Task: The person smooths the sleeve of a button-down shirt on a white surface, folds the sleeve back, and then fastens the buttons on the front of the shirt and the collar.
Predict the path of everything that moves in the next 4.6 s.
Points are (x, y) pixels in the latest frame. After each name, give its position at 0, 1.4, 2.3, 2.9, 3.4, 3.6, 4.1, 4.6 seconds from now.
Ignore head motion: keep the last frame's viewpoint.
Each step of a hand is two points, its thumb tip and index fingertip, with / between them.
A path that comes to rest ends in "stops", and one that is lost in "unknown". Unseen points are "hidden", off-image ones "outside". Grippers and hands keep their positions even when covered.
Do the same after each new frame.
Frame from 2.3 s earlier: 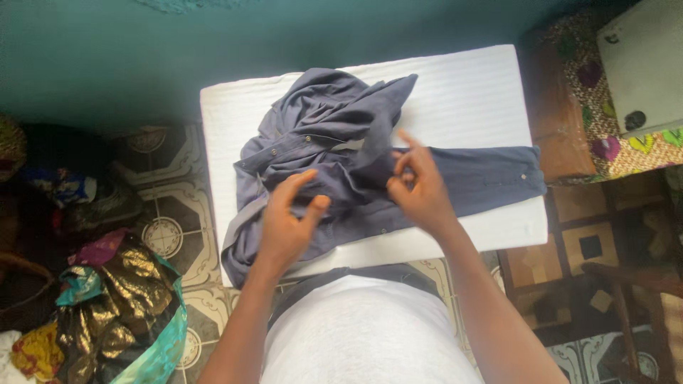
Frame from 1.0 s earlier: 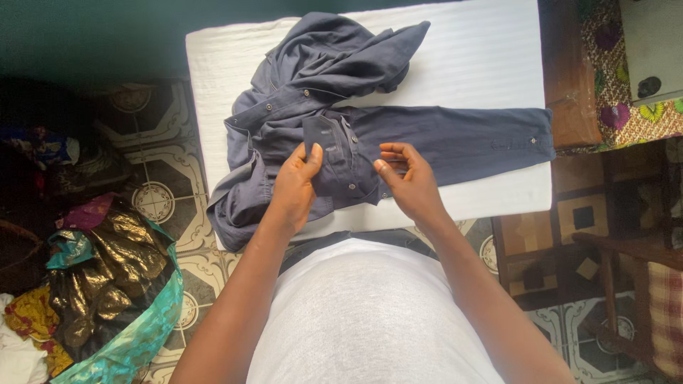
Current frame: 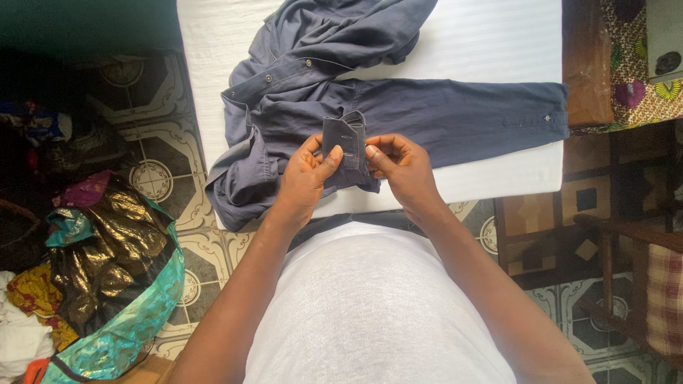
gray-blue button-down shirt: (326, 109) (323, 105) (325, 104) (328, 101) (336, 99) (344, 94) (341, 92) (335, 103)
right hand: (369, 149)/(366, 144) (380, 136)/(381, 136) (367, 145)/(371, 140) (345, 157)/(349, 148) (347, 155)/(349, 152) (355, 146)/(359, 145) (360, 137)/(356, 129) (358, 143)/(355, 132)

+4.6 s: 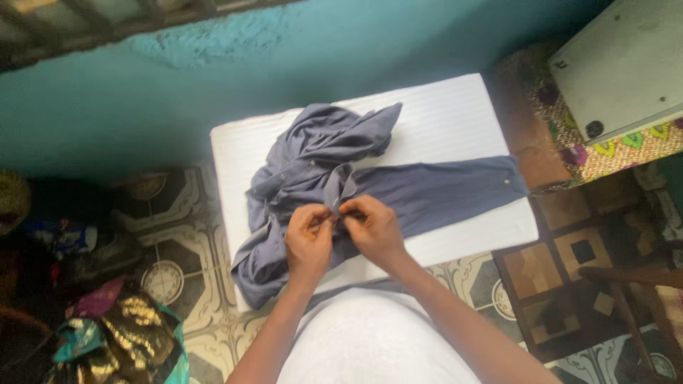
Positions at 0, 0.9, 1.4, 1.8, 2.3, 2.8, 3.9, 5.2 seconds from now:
gray-blue button-down shirt: (326, 190) (317, 188) (386, 190) (405, 177) (397, 191) (385, 185) (378, 183) (377, 183)
left hand: (330, 217)/(329, 210) (341, 212)/(340, 206) (424, 139)/(419, 135) (434, 140)/(427, 137) (431, 131)/(423, 127) (425, 141)/(419, 135) (412, 151)/(409, 141) (389, 146)/(398, 143)
right hand: (348, 217)/(344, 209) (356, 215)/(353, 207) (438, 140)/(433, 129) (439, 135)/(434, 134) (428, 122)/(424, 124) (432, 132)/(437, 124) (425, 143)/(429, 127) (406, 152)/(407, 145)

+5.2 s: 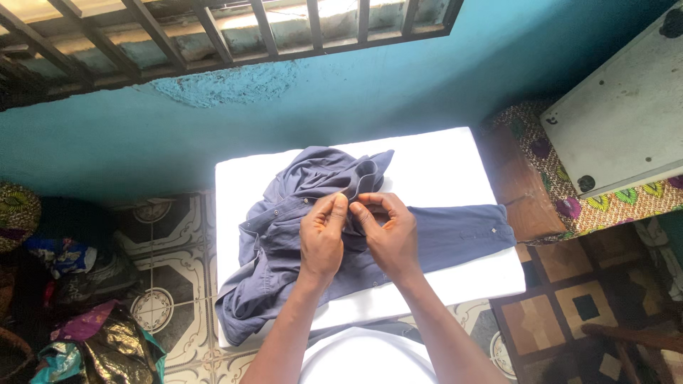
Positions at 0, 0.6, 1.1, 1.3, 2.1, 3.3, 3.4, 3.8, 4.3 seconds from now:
left hand: (341, 200)/(352, 197) (350, 201)/(349, 193) (345, 203)/(352, 192) (355, 208)/(356, 197) (356, 206)/(355, 199) (348, 202)/(352, 195) stops
right hand: (356, 207)/(359, 200) (364, 206)/(364, 200) (370, 207)/(366, 198) (369, 209)/(366, 202) (363, 206)/(359, 206) (359, 206)/(365, 199) (361, 207)/(366, 195) (363, 205)/(366, 197) (368, 212)/(361, 196)

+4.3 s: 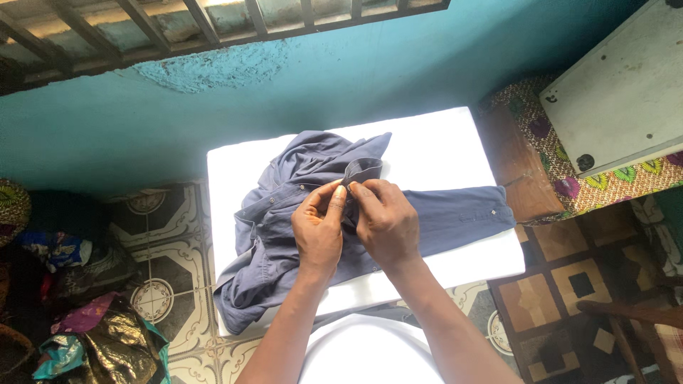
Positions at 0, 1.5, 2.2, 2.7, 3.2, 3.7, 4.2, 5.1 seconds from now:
left hand: (343, 191)/(346, 182) (352, 196)/(348, 181) (344, 192)/(350, 183) (346, 197)/(352, 191) (347, 201)/(348, 196) (346, 199)/(345, 193) (349, 200)/(347, 193) (335, 190)/(340, 185)
right hand: (363, 199)/(355, 184) (367, 189)/(361, 187) (355, 198)/(355, 188) (365, 200)/(362, 195) (362, 202)/(360, 195) (353, 201)/(354, 196) (365, 197)/(373, 183) (363, 197)/(370, 177)

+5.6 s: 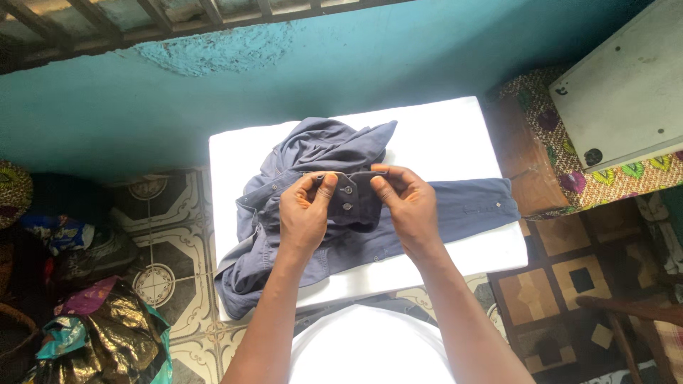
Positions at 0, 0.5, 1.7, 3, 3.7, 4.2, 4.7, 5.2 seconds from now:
left hand: (335, 178)/(342, 177) (372, 228)/(369, 216) (376, 208)/(352, 161) (374, 205)/(374, 186) (366, 199)/(370, 179) (330, 197)/(335, 192) (343, 216)/(339, 215) (326, 245)/(311, 232)
right hand: (372, 184)/(372, 170) (405, 169)/(405, 159) (414, 176)/(419, 146) (430, 208)/(418, 205) (420, 179)/(435, 156) (460, 206)/(467, 190) (481, 211)/(473, 215) (503, 153)/(493, 151)

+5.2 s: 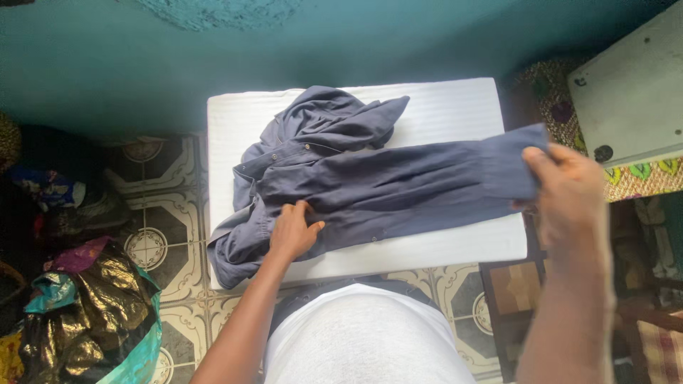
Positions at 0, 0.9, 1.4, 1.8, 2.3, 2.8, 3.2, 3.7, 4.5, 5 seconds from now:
gray-blue button-down shirt: (333, 181) (332, 191) (320, 187) (321, 194) (314, 205) (317, 195) (323, 199) (333, 191) (337, 187) (341, 185)
left hand: (327, 229)/(313, 214) (235, 190)/(246, 175) (217, 213)/(225, 209) (284, 238)/(285, 229) (311, 243)/(299, 237) (316, 229)/(309, 224) (332, 246)/(335, 182) (317, 234)/(315, 201) (350, 212)/(350, 183) (353, 210)/(345, 179)
right hand: (523, 151)/(512, 148) (525, 161)/(518, 154) (493, 181)/(498, 163) (482, 227)/(492, 223) (515, 218)/(523, 213) (411, 220)/(413, 209) (373, 234)/(394, 198) (316, 227)/(332, 197) (356, 218)/(373, 189) (412, 212)/(440, 194)

